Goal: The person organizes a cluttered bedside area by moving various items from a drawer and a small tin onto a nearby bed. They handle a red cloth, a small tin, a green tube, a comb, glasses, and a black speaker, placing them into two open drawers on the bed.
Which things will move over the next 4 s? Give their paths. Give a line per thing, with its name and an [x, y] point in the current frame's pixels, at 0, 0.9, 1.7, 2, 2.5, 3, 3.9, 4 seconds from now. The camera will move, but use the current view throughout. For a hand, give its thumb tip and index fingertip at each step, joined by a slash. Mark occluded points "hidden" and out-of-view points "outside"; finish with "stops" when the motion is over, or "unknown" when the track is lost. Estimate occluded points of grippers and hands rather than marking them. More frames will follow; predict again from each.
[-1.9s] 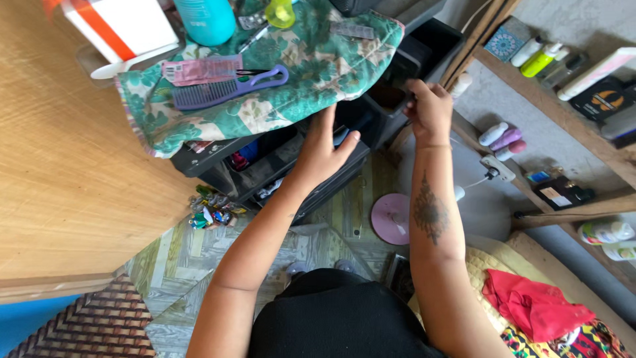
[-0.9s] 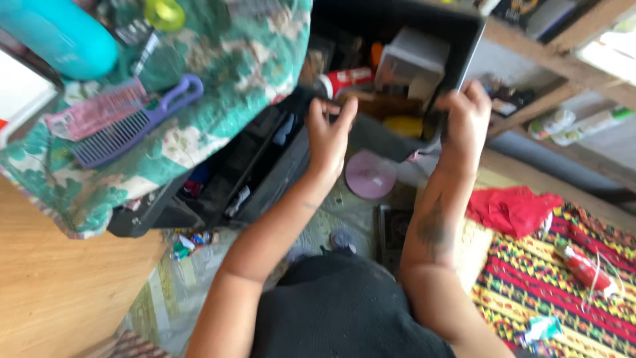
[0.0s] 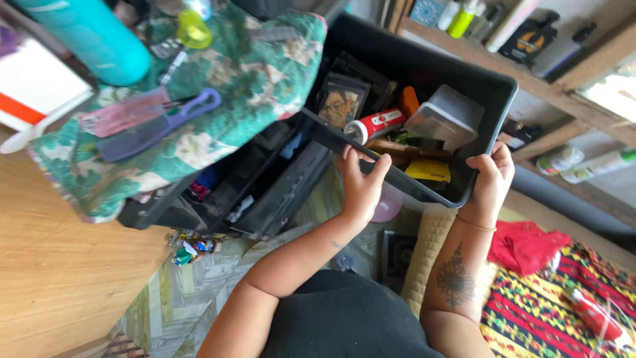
black drawer with red flashlight: [407, 114] [492, 224] [604, 352] [578, 343] [593, 348] [577, 341] outside outside
left hand: [388, 160]/[371, 163] [448, 260]/[441, 225] [552, 343]/[565, 326] [539, 328]/[544, 317] outside/[557, 342] outside [506, 345]/[527, 330] [496, 332]/[513, 314]
right hand: [473, 161]/[482, 158] [526, 330]/[542, 325] outside outside outside outside outside [550, 350]/[547, 347]

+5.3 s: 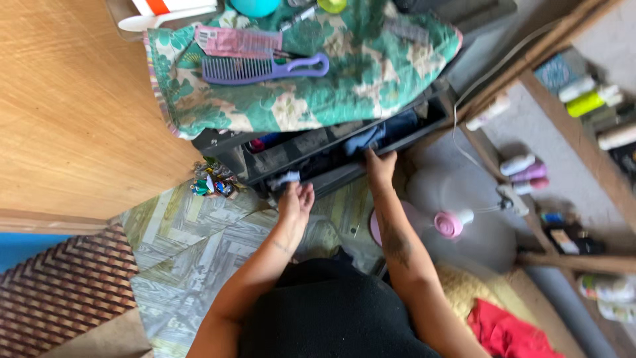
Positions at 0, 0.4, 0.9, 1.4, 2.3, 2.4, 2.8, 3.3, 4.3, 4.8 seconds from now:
wide black clothes drawer: [353, 157] [358, 161] [357, 160] [361, 164] [370, 169] [370, 170] [366, 167] [364, 168] [367, 167] [359, 166]
blue spray bottle: hidden hidden hidden hidden hidden hidden hidden [461, 103] [434, 115] [417, 113]
left hand: [295, 178]/[301, 182] [299, 195]/[305, 202] [342, 195]/[317, 166] [327, 189]/[318, 166] [332, 182]/[331, 165] [336, 182]/[336, 169] [339, 180]/[338, 169] [341, 183]/[341, 171] [340, 189]/[340, 176] [269, 191]/[295, 196]
right hand: [367, 142]/[378, 138] [351, 169]/[358, 149] [329, 173]/[350, 142] [385, 161]/[379, 153] [409, 139]/[408, 129] [397, 148]/[399, 132] [390, 133]/[397, 116] [482, 105]/[489, 99] [401, 151]/[408, 133] [428, 124]/[417, 121]

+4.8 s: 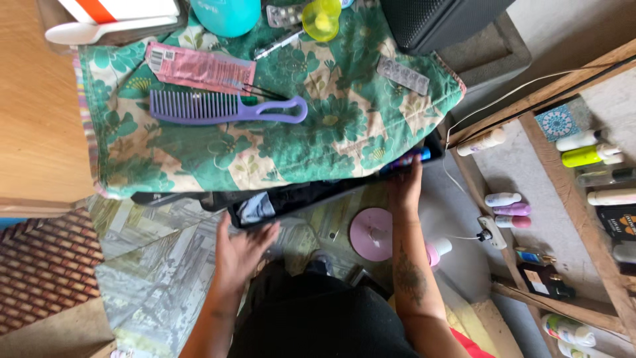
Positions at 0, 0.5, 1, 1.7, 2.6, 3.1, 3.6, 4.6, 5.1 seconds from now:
wide black clothes drawer: [336, 192] [319, 179] [410, 246] stops
black portable speaker: [442, 22] [442, 22] [442, 22] [442, 22] [501, 33] [514, 343] outside outside outside
left hand: [229, 215]/[262, 218] [220, 187]/[244, 184] [241, 214]/[249, 208] [199, 231]/[200, 212] [234, 180]/[238, 144] [422, 302]/[447, 242] outside outside outside
right hand: [417, 157]/[406, 149] [413, 134]/[396, 125] [460, 123]/[478, 114] [435, 24]/outside [442, 51]/outside outside outside outside outside

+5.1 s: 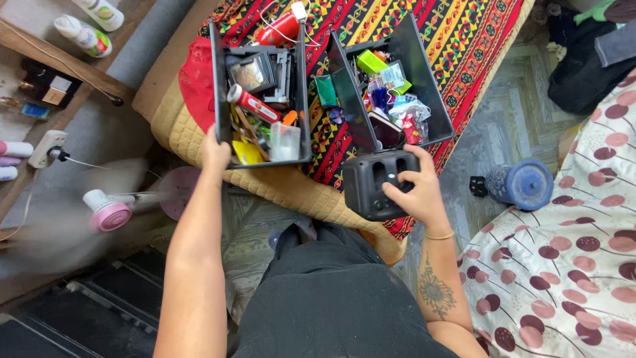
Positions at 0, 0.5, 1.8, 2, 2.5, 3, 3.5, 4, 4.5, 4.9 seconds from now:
black drawer with lime green box: [390, 97] [390, 97] [396, 101] [397, 104] [407, 101] stops
black portable speaker: [381, 184] [336, 176] [319, 151] [321, 158] [325, 158] [326, 154] [328, 153] [327, 156] [326, 159] [322, 167]
small green packet: [325, 91] [325, 91] [325, 91] [325, 91] [337, 97] [340, 91] [332, 118] [335, 122] [338, 125] [340, 129]
blue-purple glasses: [335, 115] [335, 115] [335, 115] [335, 115] hidden hidden hidden [314, 93] [303, 108] [275, 108]
left hand: [224, 142]/[220, 123] [227, 139]/[203, 119] [332, 179]/[341, 152] [333, 187]/[343, 160] [336, 189]/[345, 164] [335, 187]/[346, 164] [337, 185]/[348, 162] [339, 187]/[348, 162] [341, 188]/[349, 162] [341, 187]/[344, 166]
right hand: [388, 188]/[400, 186] [334, 175]/[346, 177] [382, 138]/[380, 115] [371, 146]/[369, 122] [339, 134]/[334, 102] [348, 125]/[336, 100] [344, 118]/[341, 113] [319, 99]/[312, 93] [310, 114]/[303, 104] [290, 117]/[280, 111]

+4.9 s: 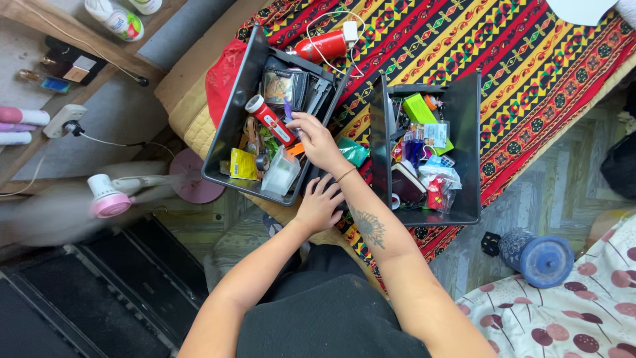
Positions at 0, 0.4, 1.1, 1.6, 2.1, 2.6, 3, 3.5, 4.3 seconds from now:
black drawer with lime green box: [425, 154] [425, 154] [425, 154] [425, 154] [426, 149] [387, 157] [370, 141] [345, 116] [317, 141]
black portable speaker: [324, 187] [331, 178] [327, 175] [330, 177] [330, 188] [296, 211] [271, 179] [253, 181] [293, 159]
small green packet: [353, 151] [344, 144] [322, 121] [251, 88] stops
left hand: [339, 212]/[347, 192] [335, 211]/[351, 188] [335, 211]/[350, 188] [335, 211]/[349, 188] [320, 215]/[340, 195] [289, 237]/[314, 217] [261, 205]/[288, 188] [242, 207]/[267, 185] [286, 205]/[312, 163]
right hand: [302, 130]/[293, 122] [348, 137]/[353, 124] [329, 123]/[334, 113] [346, 124]/[364, 105] [377, 163]/[382, 164] [334, 161]/[341, 164] [319, 134]/[324, 140] [292, 98]/[294, 108] [304, 217]/[304, 153]

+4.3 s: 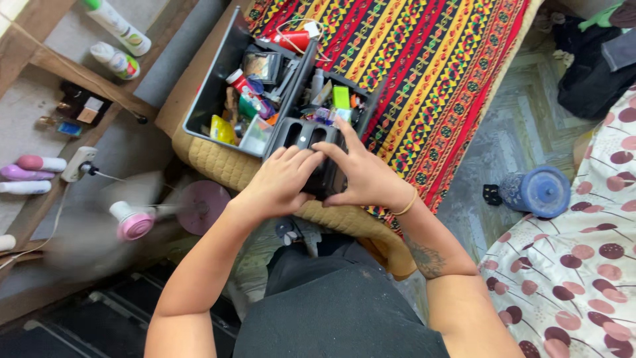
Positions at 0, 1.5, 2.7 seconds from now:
black portable speaker: [306, 154] [424, 116] hidden
left hand: [308, 198]/[324, 154] [340, 205]/[330, 177] outside
right hand: [326, 204]/[315, 146] [397, 137]/[428, 106] outside

